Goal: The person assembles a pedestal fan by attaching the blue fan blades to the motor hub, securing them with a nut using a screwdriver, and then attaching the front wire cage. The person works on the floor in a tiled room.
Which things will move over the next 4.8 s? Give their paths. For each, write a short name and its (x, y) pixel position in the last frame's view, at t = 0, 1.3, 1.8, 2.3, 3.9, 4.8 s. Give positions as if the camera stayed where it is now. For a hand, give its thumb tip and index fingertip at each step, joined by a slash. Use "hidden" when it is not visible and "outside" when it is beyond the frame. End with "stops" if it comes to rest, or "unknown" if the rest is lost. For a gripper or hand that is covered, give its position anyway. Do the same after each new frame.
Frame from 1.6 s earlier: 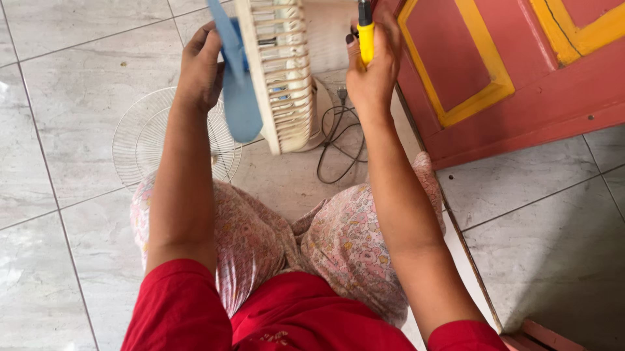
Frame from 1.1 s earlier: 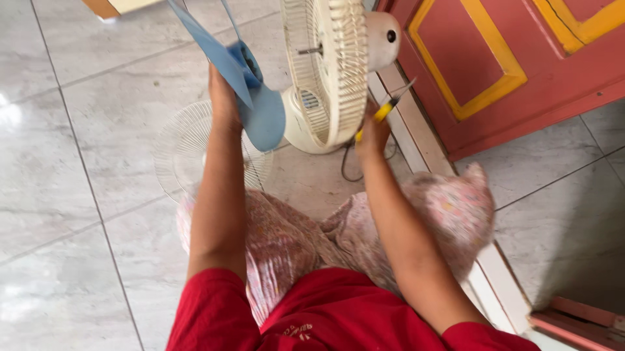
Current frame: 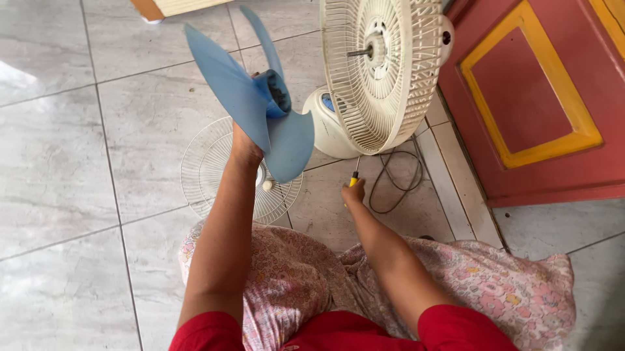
blue fan blade: (264, 98) (280, 110) (295, 107) (313, 101) (313, 94) (303, 89)
yellow-handled screwdriver: (354, 177) (287, 196) stops
cream pedestal fan body with rear cage: (376, 68) (376, 68) (376, 68) (383, 118) (375, 113) (402, 85)
left hand: (261, 88)/(269, 78) (277, 107)/(276, 81) (290, 115)/(285, 83) (305, 102)/(303, 78) (309, 96)/(302, 68) (296, 91)/(289, 71)
right hand: (343, 179)/(359, 173) (307, 119)/(309, 101) (326, 103)/(314, 88) (388, 60)/(395, 15) (422, 51)/(434, 41) (377, 72)/(374, 73)

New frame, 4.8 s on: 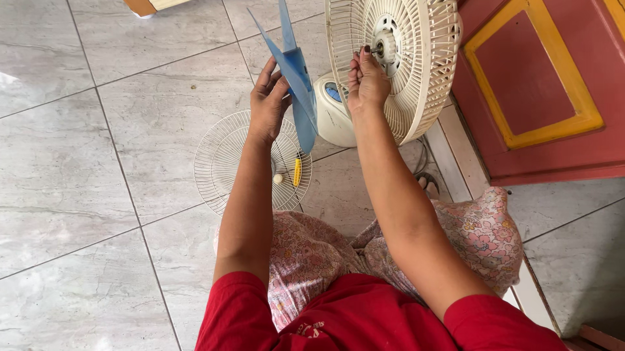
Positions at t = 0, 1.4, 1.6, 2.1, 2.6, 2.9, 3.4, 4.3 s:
blue fan blade: (295, 74) (312, 68) (315, 68) (321, 66) (324, 64) (327, 63) (328, 62) (322, 69)
cream pedestal fan body with rear cage: (393, 60) (371, 83) (372, 81) (370, 80) stops
left hand: (289, 77)/(278, 57) (299, 68)/(294, 49) (304, 67)/(299, 48) (314, 71)/(307, 44) (322, 74)/(308, 41) (326, 77)/(312, 40) (329, 87)/(313, 41) (300, 60)/(309, 54)
right hand: (367, 49)/(363, 51) (380, 27)/(390, 1) (384, 28)/(387, 2) (379, 29)/(387, 2) (409, 24)/outside (414, 24)/outside (413, 26)/outside (414, 32)/(410, 26)

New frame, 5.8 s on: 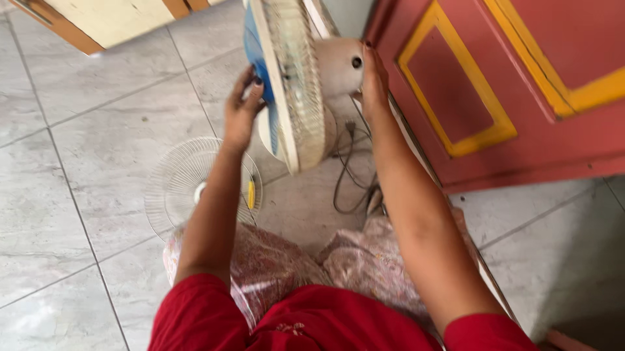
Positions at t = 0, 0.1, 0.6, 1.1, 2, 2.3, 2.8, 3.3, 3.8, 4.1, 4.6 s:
blue fan blade: (262, 78) (264, 74) (279, 78) (272, 76) (288, 116) (270, 108) (273, 109) (261, 75) stops
cream pedestal fan body with rear cage: (305, 86) (301, 83) (299, 88) (304, 90) (320, 123) (286, 122) (306, 129) (300, 100) stops
left hand: (257, 82)/(250, 64) (265, 92)/(247, 60) (274, 106)/(262, 69) (282, 105)/(265, 69) (282, 98)/(284, 96) (272, 104)/(274, 103) (266, 101)/(266, 96) (246, 124)/(244, 106) (257, 161)/(256, 144) (254, 167)/(255, 151) (253, 163)/(253, 145)
right hand: (369, 52)/(364, 50) (368, 45)/(357, 44) (357, 60)/(352, 47) (357, 54)/(351, 44) (325, 164)/(354, 117) (360, 106)/(368, 66) (324, 143)/(349, 106) (308, 150)/(316, 147) (296, 133)/(306, 127) (317, 111)/(326, 105) (290, 202)/(291, 191)

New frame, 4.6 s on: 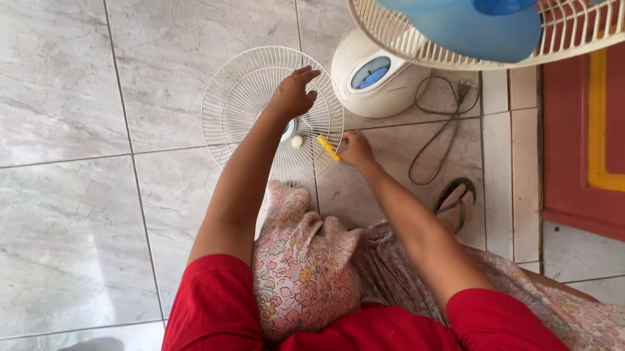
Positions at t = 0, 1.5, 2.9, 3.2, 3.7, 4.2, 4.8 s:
yellow-handled screwdriver: (324, 143) (612, 82) (503, 28) (494, 36) (485, 73) (429, 120) (431, 134)
left hand: (312, 95)/(318, 72) outside (362, 66)/(356, 62) (371, 89)/(349, 80) (341, 55)/(308, 6) (302, 62)/(300, 66) (288, 138)/(282, 121)
right hand: (334, 149)/(339, 137) (525, 86)/(543, 72) (459, 57)/(483, 40) (452, 61)/(473, 40) (457, 92)/(472, 77) (424, 131)/(429, 117) (435, 148)/(437, 119)

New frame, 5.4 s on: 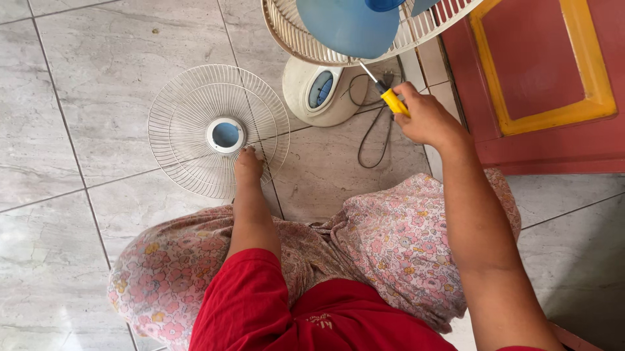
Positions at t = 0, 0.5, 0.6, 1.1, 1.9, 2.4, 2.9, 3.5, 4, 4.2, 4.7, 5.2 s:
yellow-handled screwdriver: (388, 95) (387, 66) (398, 66) (413, 109) (383, 113) (388, 111) (391, 113) (385, 113) (401, 117) (395, 119) (484, 44) outside
small white blade nut: (248, 149) (311, 80) (329, 78) (337, 92) (339, 100) (339, 100) (336, 99) (340, 105) (338, 104) (345, 108) (350, 69) (364, 48)
cream pedestal fan body with rear cage: (347, 54) (347, 54) (347, 54) (347, 54) (347, 54) (347, 54) (347, 54) (347, 54) (347, 54) (347, 54) (347, 54) (368, 30)
left hand: (259, 154)/(255, 151) (296, 79)/(304, 72) (312, 79)/(325, 70) (311, 77)/(331, 74) (327, 86)/(335, 76) (330, 93)/(332, 72) (321, 89)/(321, 68) (329, 97)/(331, 74) (323, 100)/(317, 69) (330, 106)/(322, 69) (338, 64)/(329, 30) (353, 53)/(349, 25)
right hand: (396, 116)/(396, 91) (372, 88)/(381, 78) (371, 84)/(381, 77) (412, 120)/(418, 96) (386, 125)/(389, 105) (388, 121)/(393, 101) (391, 121)/(395, 102) (387, 123)/(389, 104) (401, 126)/(405, 108) (395, 129)/(398, 111) (456, 65)/(467, 55) (448, 12)/outside

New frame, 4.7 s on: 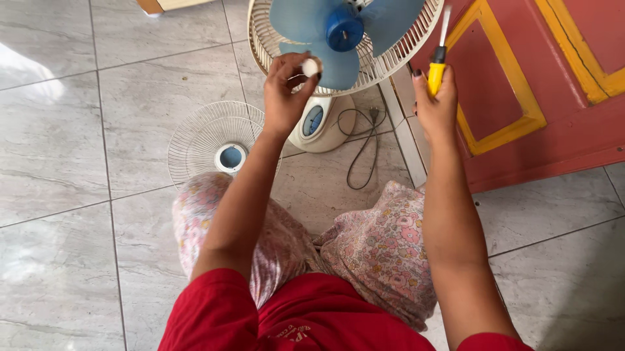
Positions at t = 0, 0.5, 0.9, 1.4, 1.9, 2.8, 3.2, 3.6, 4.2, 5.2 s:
blue fan blade: (343, 29) (343, 29) (343, 29) (343, 29) (343, 29) (335, 20) (344, 14) (338, 16) (337, 14) (332, 17)
yellow-handled screwdriver: (438, 60) (429, 24) (448, 21) (439, 63) (380, 47) (374, 39) (369, 41) (365, 40) (366, 41) (372, 42)
small white blade nut: (311, 67) (325, 63) (329, 52) (317, 54) (321, 49) (323, 50) (323, 47) (323, 47) (325, 45) (335, 46)
cream pedestal fan body with rear cage: (340, 66) (343, 53) (345, 55) (335, 61) (333, 49) stops
left hand: (315, 77)/(305, 50) (330, 71)/(325, 49) (333, 62)/(329, 39) (321, 65)/(315, 46) (326, 57)/(319, 40) (322, 63)/(320, 41) (323, 61)/(319, 42) (326, 60)/(320, 42) (327, 55)/(322, 38) (331, 53)/(321, 28)
right hand: (418, 79)/(427, 70) (411, 40)/(437, 4) (424, 36)/(449, 13) (424, 82)/(438, 68) (359, 58)/(369, 47) (351, 51)/(365, 37) (352, 52)/(363, 37) (348, 53)/(359, 44) stops

